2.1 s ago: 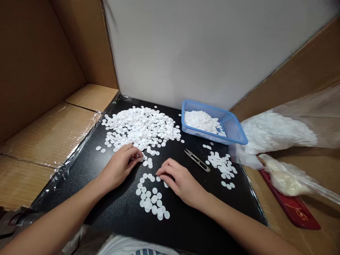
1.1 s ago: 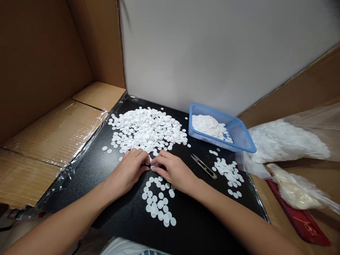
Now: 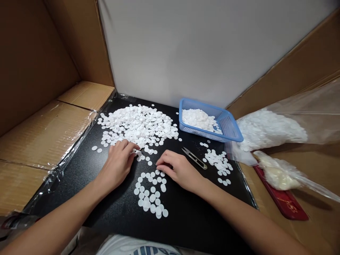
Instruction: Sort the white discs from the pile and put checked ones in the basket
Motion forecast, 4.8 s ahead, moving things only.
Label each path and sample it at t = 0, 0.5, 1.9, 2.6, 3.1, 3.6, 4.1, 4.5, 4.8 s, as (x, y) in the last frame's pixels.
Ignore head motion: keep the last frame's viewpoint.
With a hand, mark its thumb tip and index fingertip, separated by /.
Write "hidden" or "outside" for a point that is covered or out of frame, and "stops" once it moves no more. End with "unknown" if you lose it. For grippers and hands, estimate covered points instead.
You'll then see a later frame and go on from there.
metal thread snips: (195, 159) (195, 159) (195, 159) (195, 159) (195, 159) (195, 159) (195, 159) (193, 155) (197, 148)
left hand: (134, 152)/(139, 151) (137, 159)/(136, 160) (136, 157)/(138, 157) (139, 154)/(136, 158) (144, 162)/(144, 165) (139, 164)/(151, 162) (145, 165)/(147, 165) (157, 158)/(157, 162) (179, 155)/(177, 151)
right hand: (157, 165)/(155, 168) (155, 160)/(153, 162) (160, 164)/(157, 165) (167, 154)/(170, 157) (165, 158)/(159, 161) (154, 174)/(152, 177) (156, 170)/(152, 173) (189, 156)/(190, 153) (196, 148)/(186, 142)

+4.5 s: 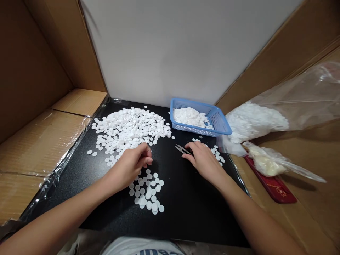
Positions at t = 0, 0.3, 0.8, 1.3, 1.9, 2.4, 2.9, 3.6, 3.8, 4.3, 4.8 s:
metal thread snips: (186, 152) (187, 144) (172, 157) (172, 158) (172, 158) (172, 159) (172, 160) (181, 151) (184, 151) (187, 147) (187, 147)
left hand: (150, 157)/(150, 161) (170, 152)/(168, 149) (170, 154)/(165, 155) (171, 154)/(166, 157) (171, 155)/(166, 157) (172, 155)/(167, 157) (173, 155)/(169, 159) (170, 155)/(169, 156) (164, 152)/(160, 158) (139, 182)/(144, 184) (159, 225)/(170, 191)
right hand: (183, 154)/(183, 151) (187, 145)/(177, 140) (174, 159)/(166, 147) (174, 159)/(165, 149) (174, 160)/(166, 149) (174, 160)/(166, 149) (175, 160)/(167, 150) (178, 151)/(175, 146) (180, 150)/(179, 146) (176, 189)/(164, 179) (169, 168)/(161, 160)

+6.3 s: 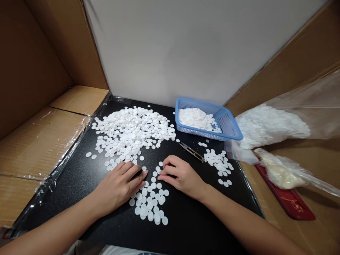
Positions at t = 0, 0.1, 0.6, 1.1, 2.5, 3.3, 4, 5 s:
left hand: (143, 180)/(148, 173) (144, 183)/(148, 176) (144, 169)/(148, 171) (153, 172)/(153, 173) (118, 144)/(123, 143) (136, 169)/(133, 166) (138, 170)/(135, 171) (139, 188)/(147, 176)
right hand: (158, 176)/(161, 178) (158, 178)/(164, 180) (162, 166)/(159, 168) (164, 162)/(158, 164) (164, 166)/(152, 164) (142, 163)/(144, 165) (145, 161)/(145, 163) (149, 169)/(144, 172)

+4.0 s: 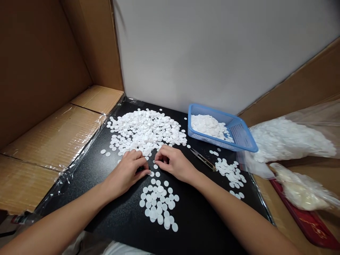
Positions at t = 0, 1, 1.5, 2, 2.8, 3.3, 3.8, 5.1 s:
left hand: (150, 170)/(147, 171) (153, 187)/(160, 177) (128, 175)/(132, 162) (145, 194)/(145, 161) (155, 191)/(162, 171) (152, 175)/(155, 171) (154, 164)/(155, 167) (145, 168)/(146, 171)
right hand: (157, 162)/(157, 163) (162, 170)/(156, 172) (139, 165)/(139, 162) (158, 172)/(158, 177) (166, 165)/(162, 165) (169, 163)/(164, 164) (170, 162)/(162, 160) (174, 157)/(165, 158)

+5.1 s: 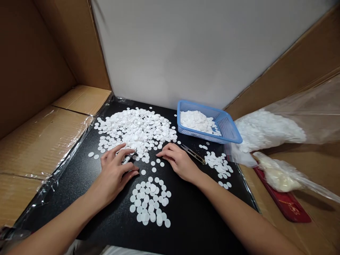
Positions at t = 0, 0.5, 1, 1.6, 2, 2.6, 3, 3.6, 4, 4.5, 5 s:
metal thread snips: (193, 154) (193, 154) (191, 151) (187, 157) (179, 168) (179, 171) (179, 172) (204, 154) (206, 157) (190, 163) (170, 171)
small white disc: hidden (141, 151) (152, 155) (170, 161) (171, 165) (172, 168) (172, 170) (174, 170) (174, 171) (170, 165) (166, 159)
left hand: (135, 169)/(137, 172) (142, 162)/(146, 161) (148, 159)/(149, 162) (177, 161)/(172, 153) (179, 167)/(175, 154) (177, 172)/(179, 155) (176, 172)/(179, 154) (175, 170)/(183, 156) (176, 171)/(182, 160) (170, 153)/(168, 156) (169, 159)/(169, 152)
right hand: (164, 155)/(156, 158) (160, 157)/(156, 160) (193, 155)/(192, 152) (188, 160)/(179, 147) (181, 167)/(172, 157) (182, 170)/(171, 161) (182, 170)/(172, 163) (203, 153)/(198, 156) (197, 153)/(201, 164) (184, 161)/(179, 163) (163, 172)/(163, 173)

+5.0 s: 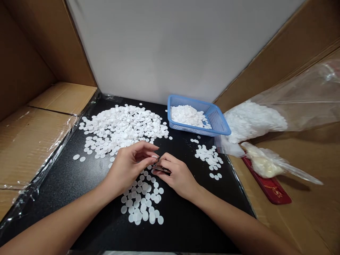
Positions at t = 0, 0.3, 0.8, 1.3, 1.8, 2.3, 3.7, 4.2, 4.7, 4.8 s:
metal thread snips: (162, 169) (165, 169) (176, 159) (181, 163) (167, 160) (167, 164) (167, 166) (166, 167) stops
small white disc: (155, 158) (157, 161) (161, 163) (165, 165) (158, 157) (161, 159) (162, 163) (160, 166) stops
left hand: (158, 158)/(158, 151) (158, 160)/(160, 154) (156, 164)/(159, 161) (169, 164)/(162, 168) (163, 158)/(162, 158) (165, 160)/(165, 163) (168, 162)/(164, 169) (167, 164)/(163, 172) (168, 167)/(163, 174) (167, 166)/(163, 175)
right hand: (155, 170)/(154, 172) (157, 170)/(156, 172) (165, 161)/(162, 162) (169, 161)/(167, 158) (171, 163)/(163, 147) (170, 165)/(160, 151) (170, 166)/(160, 153) (170, 169)/(159, 155) (169, 171)/(157, 158) (169, 170)/(158, 158)

